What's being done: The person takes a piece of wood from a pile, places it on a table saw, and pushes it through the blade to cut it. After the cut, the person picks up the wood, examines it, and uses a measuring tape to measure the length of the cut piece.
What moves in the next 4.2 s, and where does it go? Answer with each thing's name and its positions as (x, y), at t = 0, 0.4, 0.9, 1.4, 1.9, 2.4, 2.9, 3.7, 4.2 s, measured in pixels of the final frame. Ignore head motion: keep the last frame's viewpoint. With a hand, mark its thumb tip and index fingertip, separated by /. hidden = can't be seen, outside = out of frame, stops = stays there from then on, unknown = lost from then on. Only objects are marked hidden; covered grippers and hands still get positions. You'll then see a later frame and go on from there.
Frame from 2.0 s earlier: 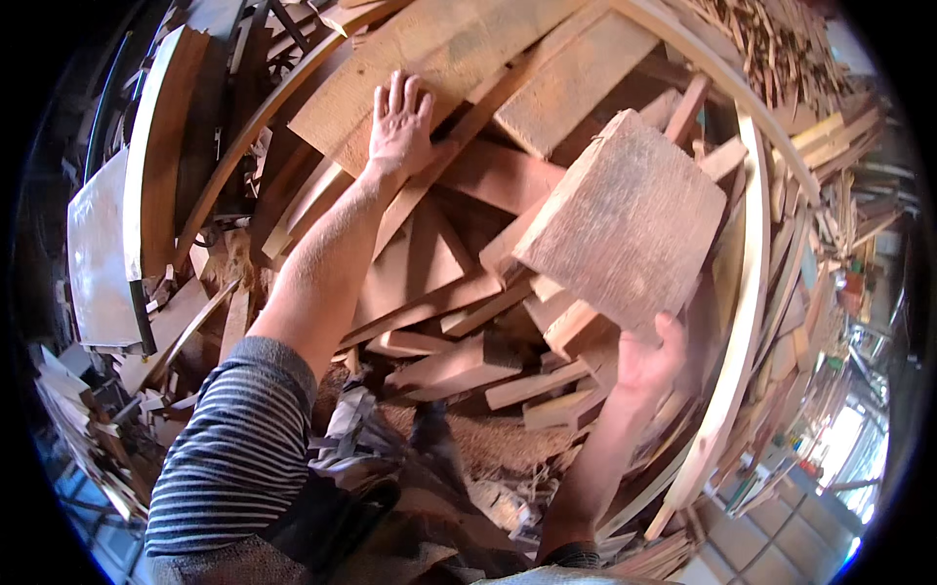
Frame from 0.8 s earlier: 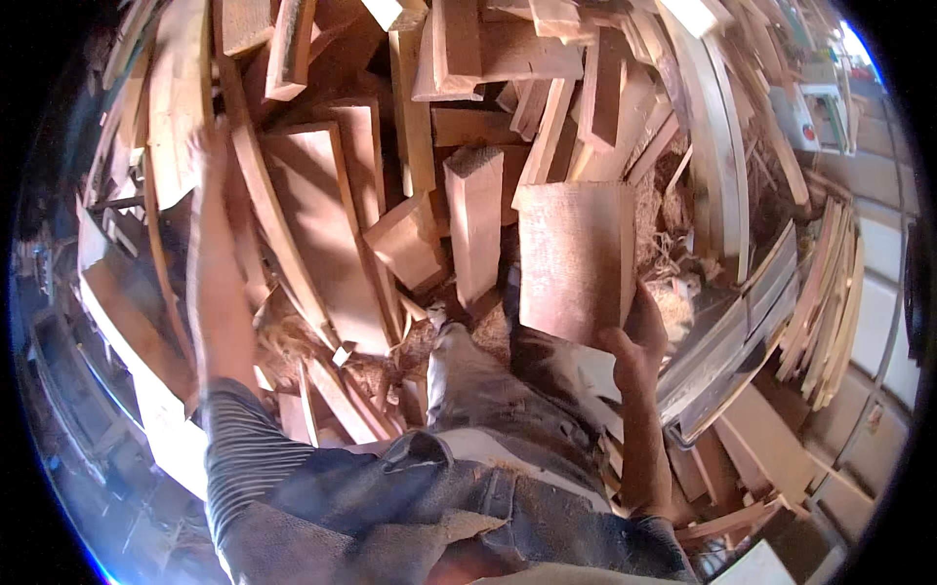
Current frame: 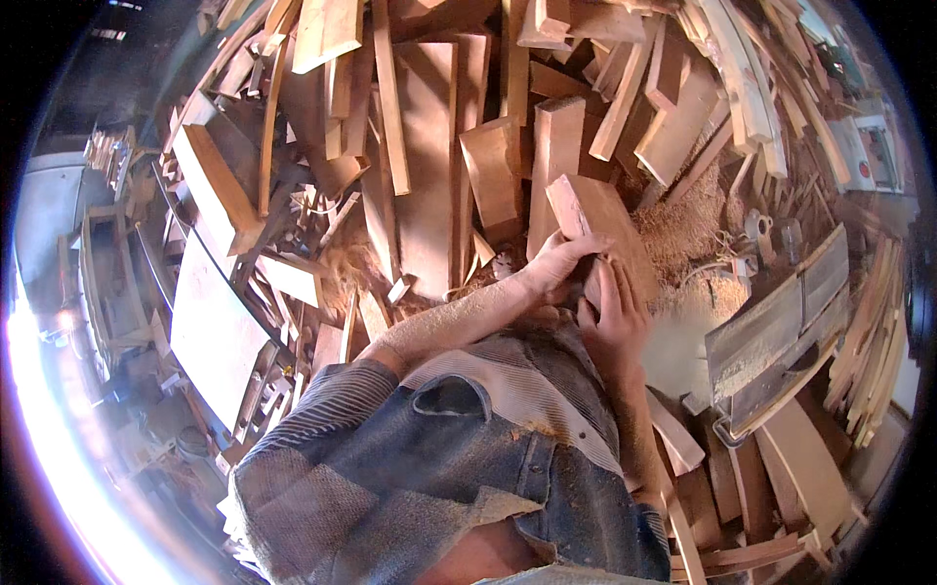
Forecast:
square wooden block: (600, 234) (634, 254) (686, 313) (659, 303) (623, 297) (680, 359) (694, 399) (731, 381) (741, 378)
left hand: (605, 234)/(607, 232) (584, 213)/(623, 219) (656, 259)/(671, 267) (623, 241)/(658, 258) (609, 262)/(633, 281) (639, 360)/(633, 395) (689, 364)/(676, 380) (733, 353)/(732, 339) (752, 368)/(762, 360)
right hand: (595, 293)/(608, 259) (697, 335)/(705, 322) (698, 385)/(698, 368) (676, 393)/(678, 369) (660, 364)/(682, 347) (699, 411)/(698, 389) (698, 442)/(688, 427) (719, 411)/(709, 405) (720, 407)/(707, 402)

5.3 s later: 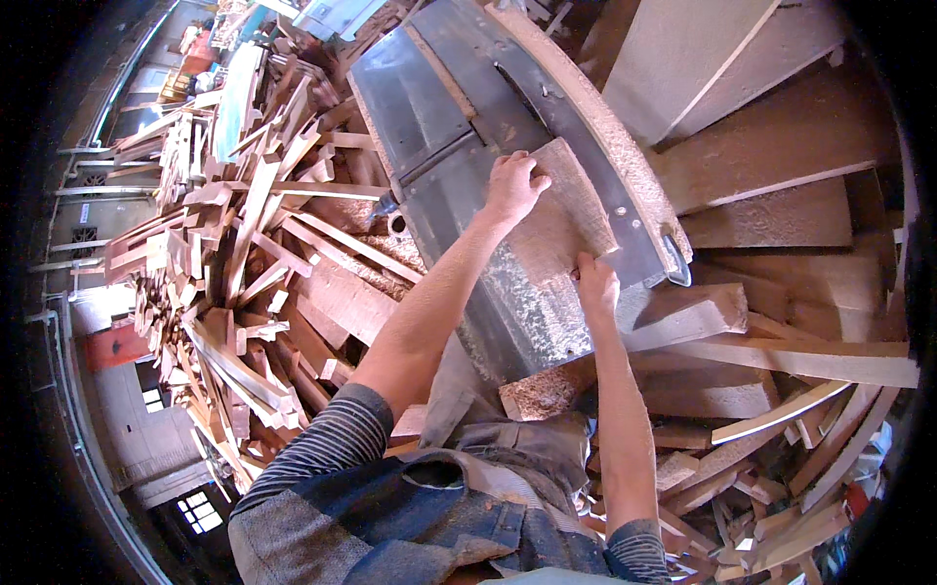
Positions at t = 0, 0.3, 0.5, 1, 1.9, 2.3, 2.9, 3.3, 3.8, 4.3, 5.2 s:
square wooden block: (556, 212) (553, 207) (550, 203) (546, 196) (544, 186) (540, 180) (535, 173) (532, 170) (530, 163) (527, 156) (496, 122)
left hand: (546, 180)/(534, 173) (543, 175)/(530, 169) (540, 172)/(528, 167) (537, 165)/(522, 155) (531, 152)/(519, 142) (529, 151)/(514, 134) (522, 141)/(506, 123) (520, 136)/(504, 122) (515, 132)/(502, 119) (513, 123)/(499, 114) (483, 90)/(470, 86)
right hand: (582, 254)/(579, 273) (578, 247)/(574, 270) (572, 243)/(567, 268) (569, 237)/(566, 262) (565, 226)/(564, 250) (564, 220)/(560, 245) (558, 210)/(554, 235) (555, 205)/(554, 229) (553, 198)/(551, 222) (550, 192)/(549, 217) (523, 146)/(532, 170)

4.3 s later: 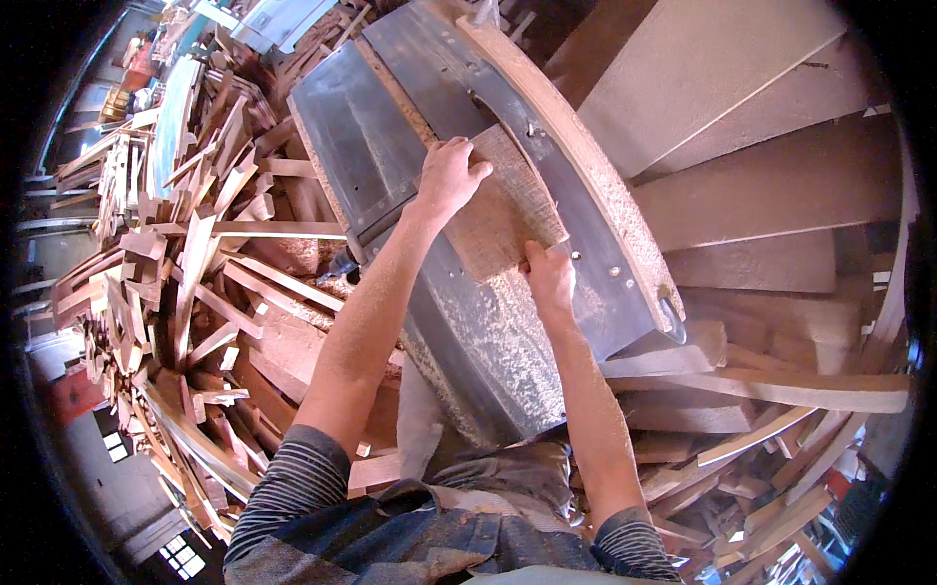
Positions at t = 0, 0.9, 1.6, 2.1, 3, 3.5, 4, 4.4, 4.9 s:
square wooden block: (502, 203) (466, 163) (452, 377) (505, 438) (418, 287) (407, 274) (389, 246) (377, 217) (360, 173)
left hand: (487, 166)/(470, 154) (451, 125)/(434, 118) (355, 336)/(378, 302) (395, 396)/(415, 364) (455, 408)/(452, 407) (458, 408)/(452, 400) (458, 409)/(449, 403) (463, 409)/(454, 403) (452, 406)/(443, 402)
right hand: (529, 244)/(527, 269) (498, 192)/(505, 217) (525, 440)/(549, 456) (602, 455)/(582, 420) (438, 304)/(425, 237) (421, 287)/(405, 236) (395, 253)/(382, 199) (382, 220)/(366, 170) (356, 170)/(342, 123)

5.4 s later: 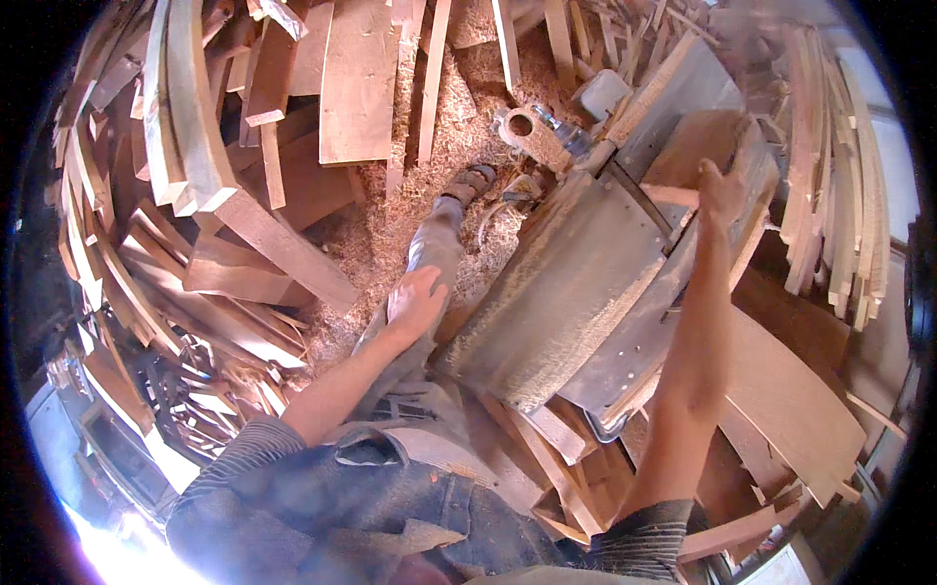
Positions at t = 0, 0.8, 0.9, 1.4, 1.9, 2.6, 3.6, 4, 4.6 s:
square wooden block: (694, 156) (633, 256) (637, 246) (658, 212) (673, 189) (685, 170) (636, 261) (623, 260) (649, 213)
left hand: (443, 290)/(436, 272) (439, 304)/(436, 295) (440, 306)/(437, 295) (445, 305)/(437, 292) (444, 301)/(436, 287) (441, 294)/(434, 280) (446, 297)/(442, 291) stops
right hand: (707, 166)/(740, 145) (628, 274)/(667, 253) (638, 262)/(677, 242) (665, 226)/(699, 207) (681, 197)/(717, 181) (703, 175)/(735, 156) (635, 283)/(679, 262) (619, 278)/(662, 254) (652, 227)/(690, 205)

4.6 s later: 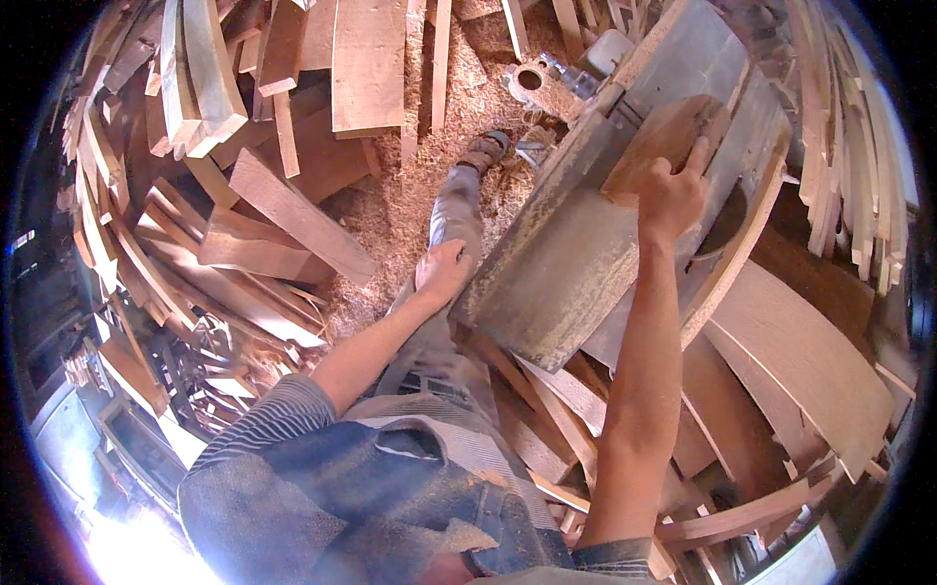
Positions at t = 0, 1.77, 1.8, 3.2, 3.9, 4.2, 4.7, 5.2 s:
square wooden block: (663, 151) (677, 149) (674, 171) (488, 481) (436, 485) (430, 483) (463, 493) (471, 493)
left hand: (468, 258)/(461, 246) (498, 212)/(492, 203) (504, 215)/(498, 206) (491, 493)/(512, 465) (396, 484)/(457, 474) (399, 484)/(447, 469) (446, 500)/(460, 489) (393, 522)/(418, 515)
right hand: (668, 164)/(704, 142) (714, 192)/(720, 182) (707, 224)/(710, 210) (438, 494)/(482, 477) (409, 463)/(437, 466) (405, 477)/(436, 478) (437, 501)/(444, 479) (435, 492)/(435, 478)

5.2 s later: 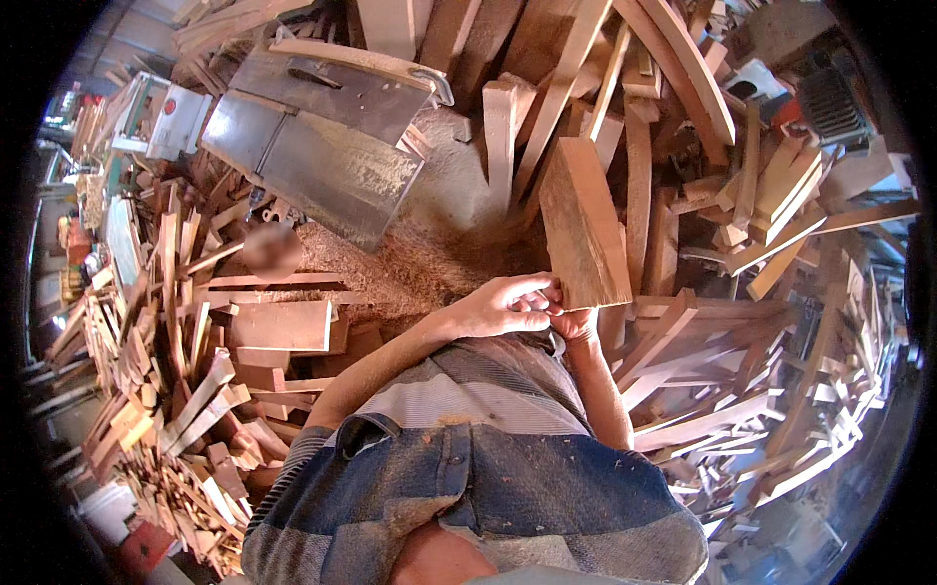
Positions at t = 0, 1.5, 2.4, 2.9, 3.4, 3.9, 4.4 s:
square wooden block: (584, 222) (618, 250) (669, 171) (676, 166) hidden hidden hidden
left hand: (547, 323)/(561, 289) (534, 285)/(535, 257) (525, 262)/(522, 237) (503, 259)/(495, 239) (466, 314)/(452, 290) (458, 405)/(465, 407) (540, 390)/(546, 392)
right hand: (591, 269)/(558, 267) (633, 286)/(623, 277) (677, 198)/(669, 188) (676, 185)/(668, 176) (600, 183)/(597, 190) (490, 225)/(501, 232) (457, 239)/(469, 243)

